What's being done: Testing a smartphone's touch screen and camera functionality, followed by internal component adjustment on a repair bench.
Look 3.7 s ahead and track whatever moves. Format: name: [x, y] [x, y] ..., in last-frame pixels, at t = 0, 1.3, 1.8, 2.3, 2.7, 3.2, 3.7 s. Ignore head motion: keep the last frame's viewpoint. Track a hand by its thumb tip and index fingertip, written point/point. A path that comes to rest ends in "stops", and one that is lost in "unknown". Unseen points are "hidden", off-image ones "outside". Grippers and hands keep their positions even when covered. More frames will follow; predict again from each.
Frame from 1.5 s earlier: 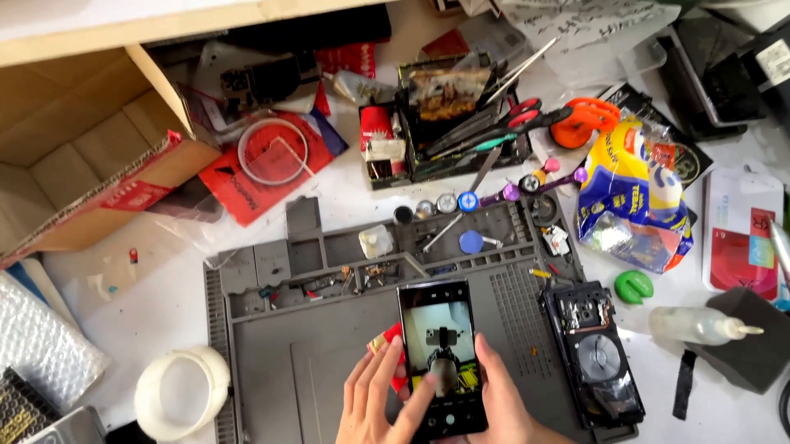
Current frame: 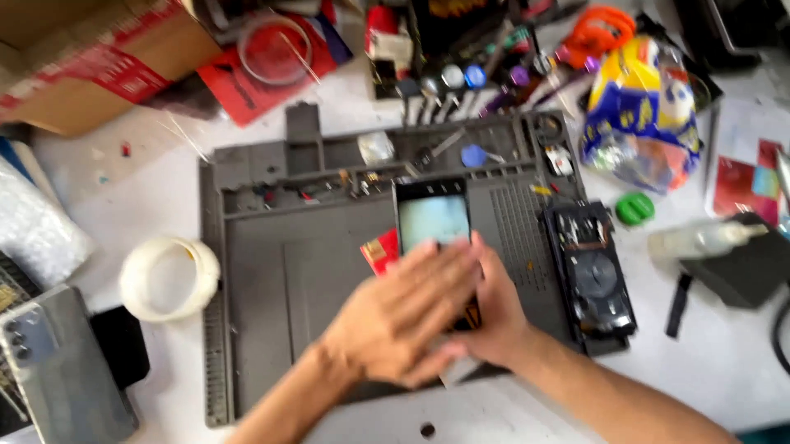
black smartphone with back cover removed: [437, 250] [437, 276] [446, 269] [422, 309] [422, 307] [461, 265] [456, 255]
left hand: [466, 358]/[483, 286] [396, 340]/[397, 268] [369, 348]/[372, 224] [391, 393]/[361, 238] [396, 374]/[372, 241] [342, 309]/[360, 235] [410, 338]/[423, 262]
right hand: [431, 328]/[468, 249] [472, 255]/[407, 267] [483, 284]/[432, 265] [429, 345]/[417, 278] [431, 351]/[413, 278] [502, 244]/[424, 267] [489, 232]/[425, 252]

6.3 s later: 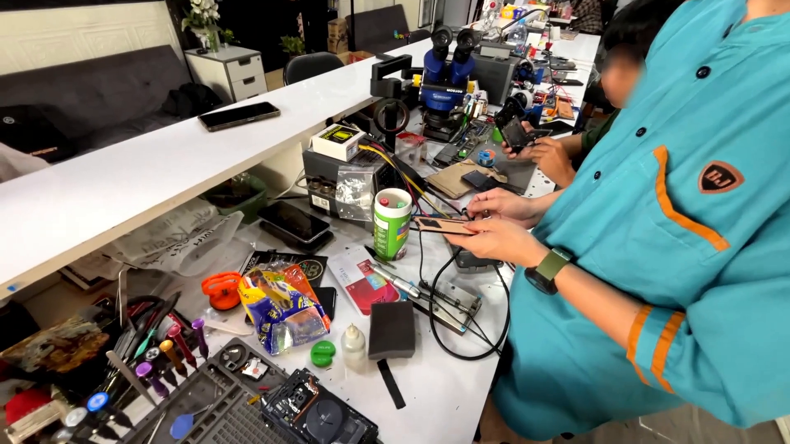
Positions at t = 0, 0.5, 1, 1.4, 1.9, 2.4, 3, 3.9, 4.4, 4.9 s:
black smartphone with back cover removed: hidden [236, 443] outside outside outside outside outside outside outside outside
right hand: [466, 209]/[470, 215] [248, 413]/outside outside outside outside outside outside outside outside outside

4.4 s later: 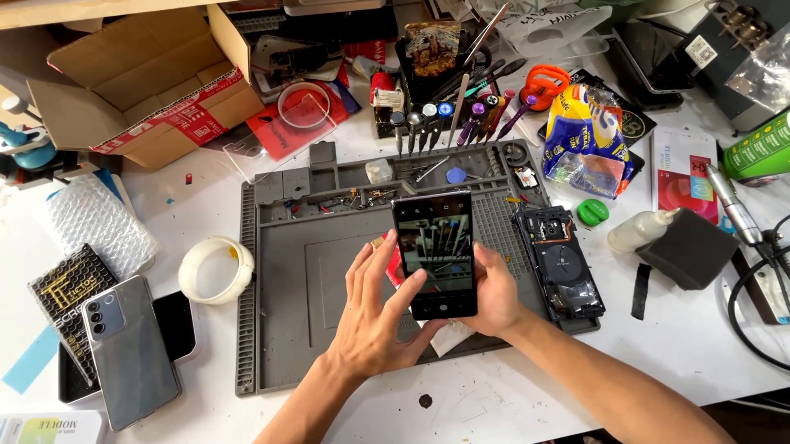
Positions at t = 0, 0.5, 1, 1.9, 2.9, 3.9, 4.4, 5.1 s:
left hand: [448, 315]/[424, 272] [448, 316]/[430, 271] [448, 316]/[428, 264] [448, 310]/[431, 268] [442, 310]/[433, 293] [424, 303]/[444, 302] [434, 316]/[429, 263] [437, 320]/[425, 263]

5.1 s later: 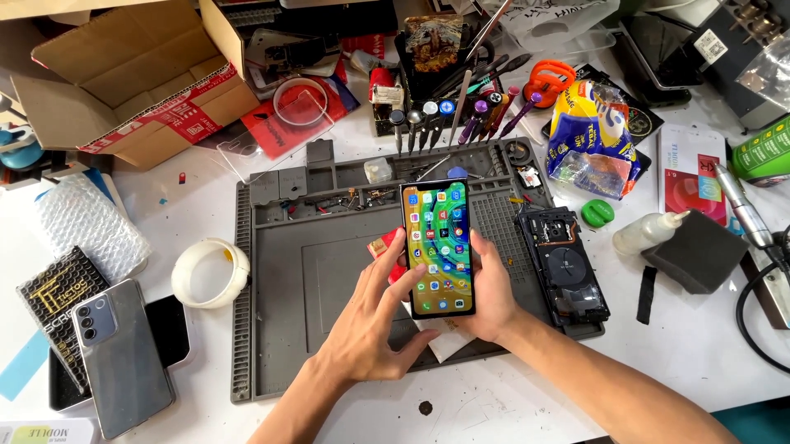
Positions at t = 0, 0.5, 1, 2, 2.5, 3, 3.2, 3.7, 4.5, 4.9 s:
black smartphone with back cover removed: [438, 249] [418, 240] [399, 284] [440, 267] [452, 254] [446, 262] stops
left hand: [436, 327]/[424, 268] [411, 325]/[376, 240] [380, 327]/[378, 242] [395, 296]/[381, 231] [437, 309]/[414, 248] [463, 319]/[406, 254] [445, 314]/[406, 255] [434, 305]/[410, 257] [430, 294]/[412, 255] [420, 291]/[408, 254]
right hand: [468, 232]/[420, 236] [449, 265]/[410, 247] [407, 325]/[397, 264] [463, 259]/[410, 247] [481, 232]/[419, 242] [475, 240]/[417, 258] [476, 242]/[419, 254] [475, 242]/[415, 253] [475, 236]/[417, 253] [471, 235]/[416, 249]

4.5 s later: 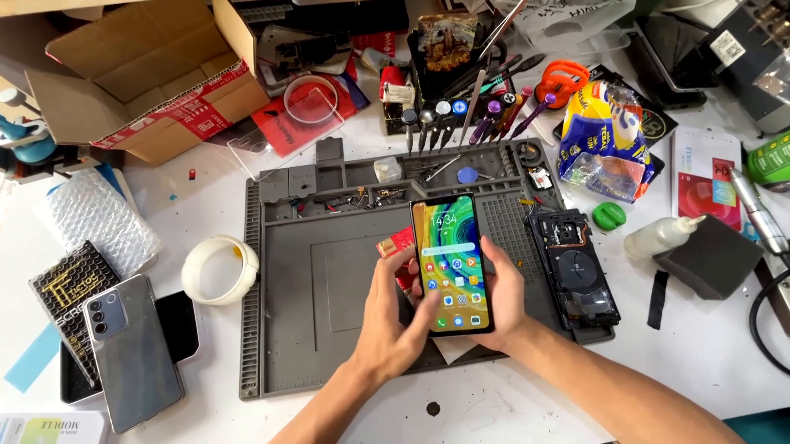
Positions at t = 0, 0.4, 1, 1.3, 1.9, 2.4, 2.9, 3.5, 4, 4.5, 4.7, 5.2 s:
left hand: [434, 295]/[416, 255] [424, 292]/[412, 255] [465, 333]/[465, 300] [436, 307]/[433, 274] [427, 306]/[430, 287] [449, 339]/[453, 320] [447, 337]/[449, 315] [449, 342]/[462, 320] [438, 331]/[442, 306] [414, 293]/[409, 247] [425, 299]/[416, 253] [423, 293]/[418, 260]
right hand: [479, 237]/[421, 253] [476, 237]/[420, 250] [470, 236]/[420, 251] [471, 235]/[415, 244] [469, 234]/[416, 241] [469, 233]/[412, 244] [468, 233]/[412, 244] [468, 233]/[412, 247] [468, 233]/[408, 247] [463, 232]/[419, 239] [465, 231]/[419, 238] [458, 226]/[417, 240]

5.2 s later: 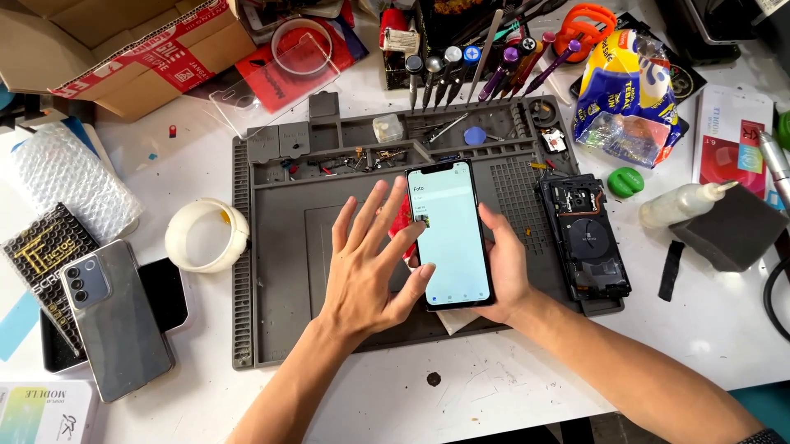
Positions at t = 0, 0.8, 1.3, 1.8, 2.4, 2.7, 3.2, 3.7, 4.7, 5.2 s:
black smartphone with back cover removed: [449, 234] [443, 239] [444, 251] [448, 250] [450, 249] [449, 248] [450, 247] [451, 231] [486, 205] [494, 196]
left hand: [434, 267]/[429, 231] [437, 263]/[405, 210] [459, 319]/[406, 189] [455, 323]/[403, 188] [453, 320]/[405, 188] [447, 304]/[403, 189] [430, 277]/[401, 184] [458, 293]/[393, 176] [443, 264]/[391, 248] [468, 276]/[387, 227]
right hand: [475, 194]/[428, 209] [467, 202]/[421, 220] [466, 227]/[440, 200] [466, 227]/[428, 214] [468, 228]/[434, 212] [467, 223]/[430, 208] [470, 222]/[432, 204] [477, 202]/[428, 211] [523, 171]/[442, 193] [534, 164]/[453, 181]

